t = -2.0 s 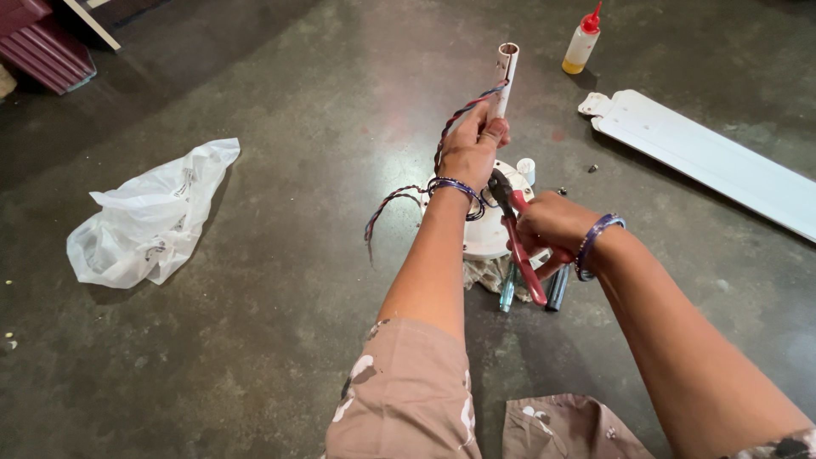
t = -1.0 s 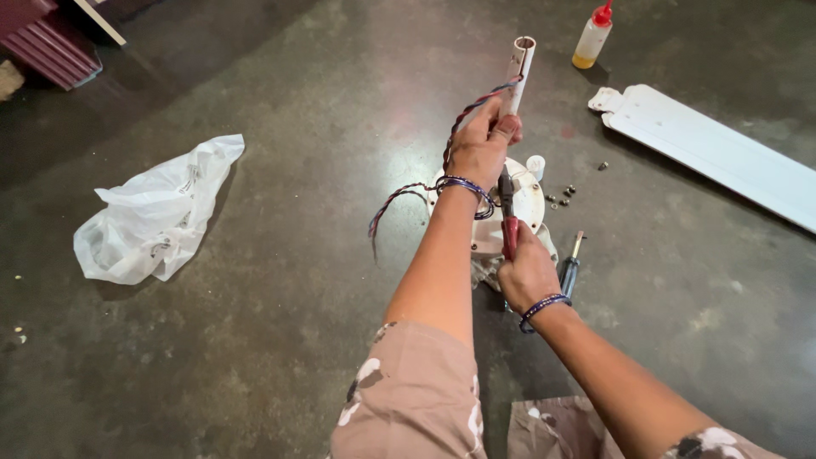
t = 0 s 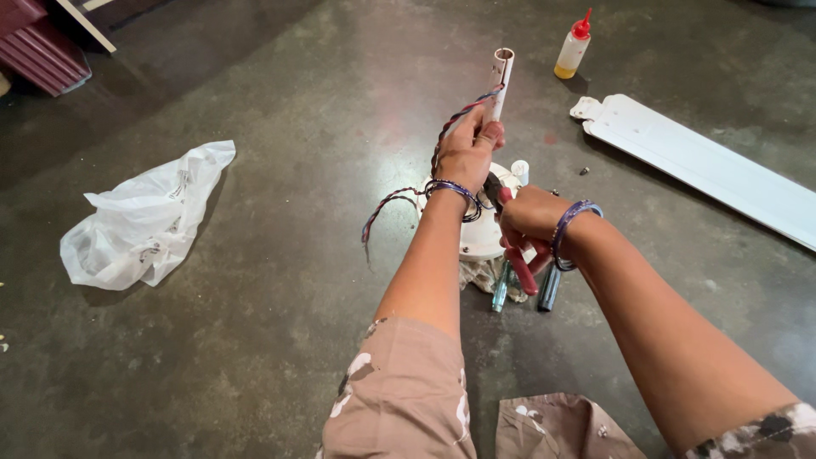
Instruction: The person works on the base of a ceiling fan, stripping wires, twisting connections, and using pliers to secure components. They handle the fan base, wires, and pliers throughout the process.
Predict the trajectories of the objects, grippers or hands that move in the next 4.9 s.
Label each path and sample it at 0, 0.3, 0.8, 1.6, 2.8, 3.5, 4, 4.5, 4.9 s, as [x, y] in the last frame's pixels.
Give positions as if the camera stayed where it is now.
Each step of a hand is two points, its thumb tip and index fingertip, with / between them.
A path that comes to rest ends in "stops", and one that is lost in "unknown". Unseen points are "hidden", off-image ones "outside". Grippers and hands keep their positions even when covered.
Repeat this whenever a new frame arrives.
red-handled pliers: [509, 223] [502, 220] [494, 222] [511, 229] [572, 241] [601, 255] stops
left hand: [499, 122]/[494, 121] [495, 118]/[492, 120] [500, 120]/[493, 125] [498, 121]/[493, 117] [485, 125]/[489, 129] [462, 210]/[460, 180] [462, 208]/[455, 176] [450, 197]/[452, 172] [460, 178]/[466, 169]
right hand: [513, 238]/[506, 234] [506, 236]/[508, 249] [500, 259]/[498, 236] [521, 239]/[511, 231] [558, 256]/[560, 235] [509, 185]/[504, 195] [481, 181]/[484, 181] stops

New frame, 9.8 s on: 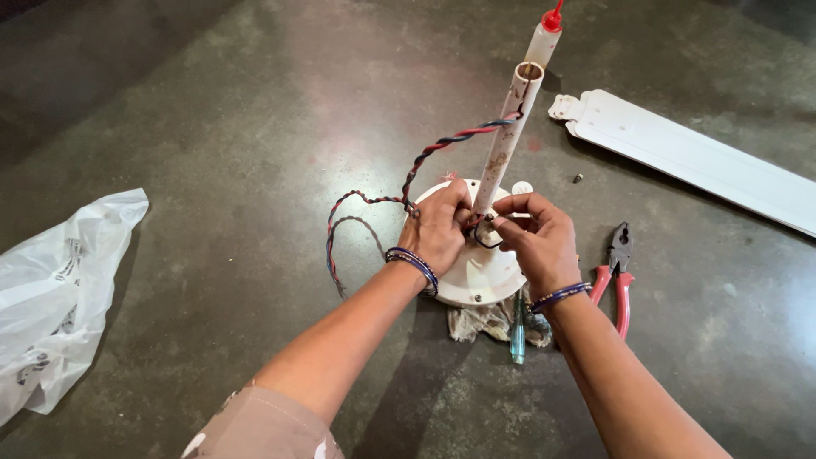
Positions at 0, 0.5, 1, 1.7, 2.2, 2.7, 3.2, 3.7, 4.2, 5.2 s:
small metal nut: hidden hidden hidden hidden hidden hidden hidden [491, 220] [517, 207] [561, 213]
left hand: [459, 210]/[459, 205] [463, 209]/[458, 204] [465, 204]/[460, 204] [464, 203]/[458, 210] [465, 203]/[458, 207] [465, 202]/[456, 209] [465, 202]/[459, 206] [465, 204]/[460, 206] [465, 203]/[459, 206] [475, 243]/[464, 213]
right hand: [497, 220]/[498, 210] [495, 218]/[496, 210] [501, 220]/[499, 205] [491, 216]/[490, 215] [491, 220]/[490, 216] [493, 222]/[494, 212] [494, 221]/[494, 214] [498, 218]/[501, 208] [536, 216]/[525, 209] [576, 221]/[566, 218]

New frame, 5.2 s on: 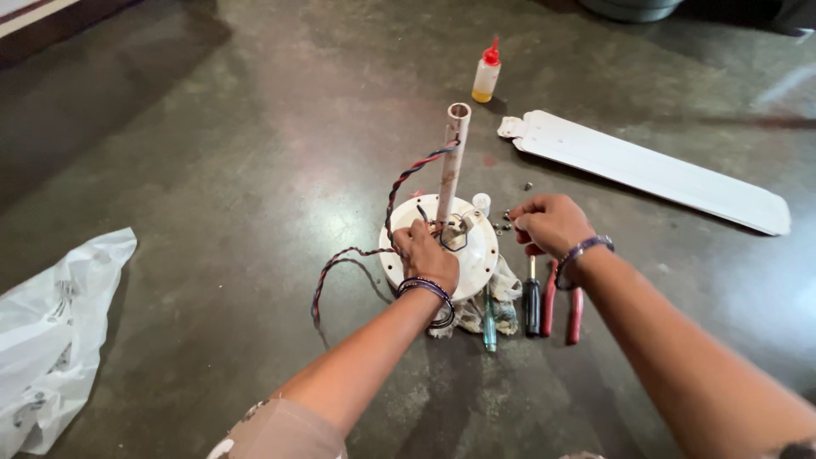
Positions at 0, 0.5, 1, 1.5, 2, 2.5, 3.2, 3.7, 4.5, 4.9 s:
left hand: [439, 250]/[426, 224] [442, 256]/[420, 251] [447, 312]/[435, 260] [444, 299]/[433, 253] [417, 285]/[408, 259] [413, 289]/[406, 266] [428, 272]/[420, 259] [394, 219]/[390, 207] [386, 220]/[391, 220] [379, 220]/[384, 228]
right hand: [520, 221]/[512, 220] [498, 205]/[487, 210] [481, 239]/[470, 229] [486, 241]/[474, 225] [442, 209]/[427, 208] [434, 233]/[424, 221] [453, 218]/[456, 218] [440, 226]/[433, 222] stops

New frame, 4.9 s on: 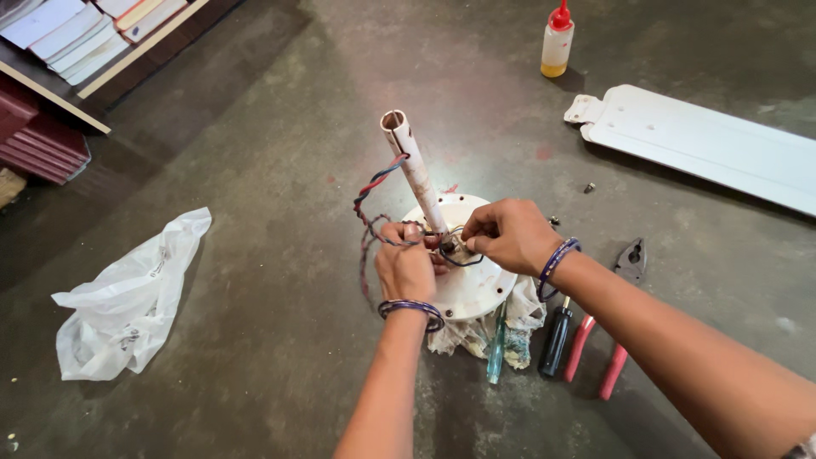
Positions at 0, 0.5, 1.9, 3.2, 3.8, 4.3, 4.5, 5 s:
left hand: [409, 228]/[415, 236] [398, 255]/[397, 256] [432, 294]/[429, 289] [426, 294]/[420, 289] [425, 291]/[422, 289] [427, 291]/[421, 277] stops
right hand: [473, 244]/[468, 235] [480, 251]/[479, 241] [467, 303]/[465, 293] [469, 298]/[465, 275] [493, 284]/[483, 269] [467, 288]/[466, 272] [464, 293]/[465, 274] [465, 281]/[465, 283]

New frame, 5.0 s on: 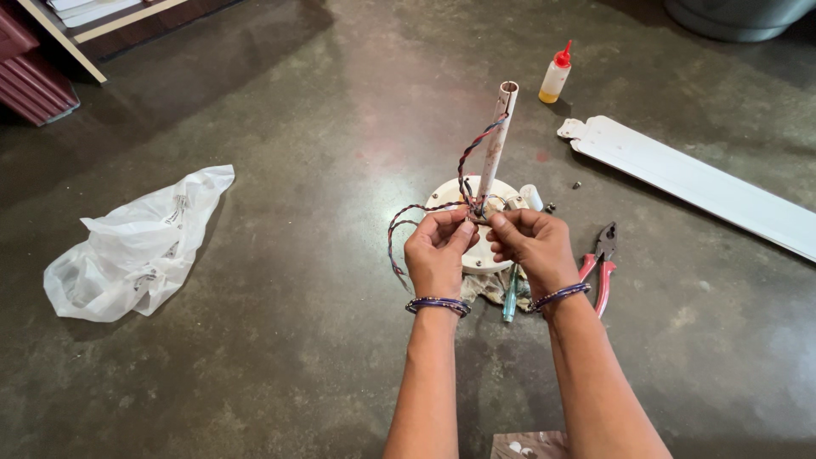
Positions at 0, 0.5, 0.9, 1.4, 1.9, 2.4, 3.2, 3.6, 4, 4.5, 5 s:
small dark bolt: [479, 222] [479, 221] [484, 221] [486, 222] [487, 223] [490, 225] [496, 229] [497, 229] [499, 231] stops
left hand: [468, 223]/[463, 213] [469, 222]/[465, 213] [470, 223]/[466, 212] [473, 225]/[467, 216] [475, 226]/[470, 218] [480, 229]/[475, 220] [487, 233]/[481, 223] [489, 233]/[482, 224] [491, 236]/[484, 225] [497, 237]/[490, 227] [498, 237]/[491, 228]
right hand: [497, 219]/[491, 225] [496, 218]/[496, 219] [515, 207]/[500, 228] [515, 212]/[506, 221] [506, 223]/[503, 223] [505, 215]/[498, 234] [518, 214]/[512, 237] [515, 224]/[511, 235] [514, 234]/[514, 236] [517, 216]/[513, 245] [517, 234]/[517, 235]

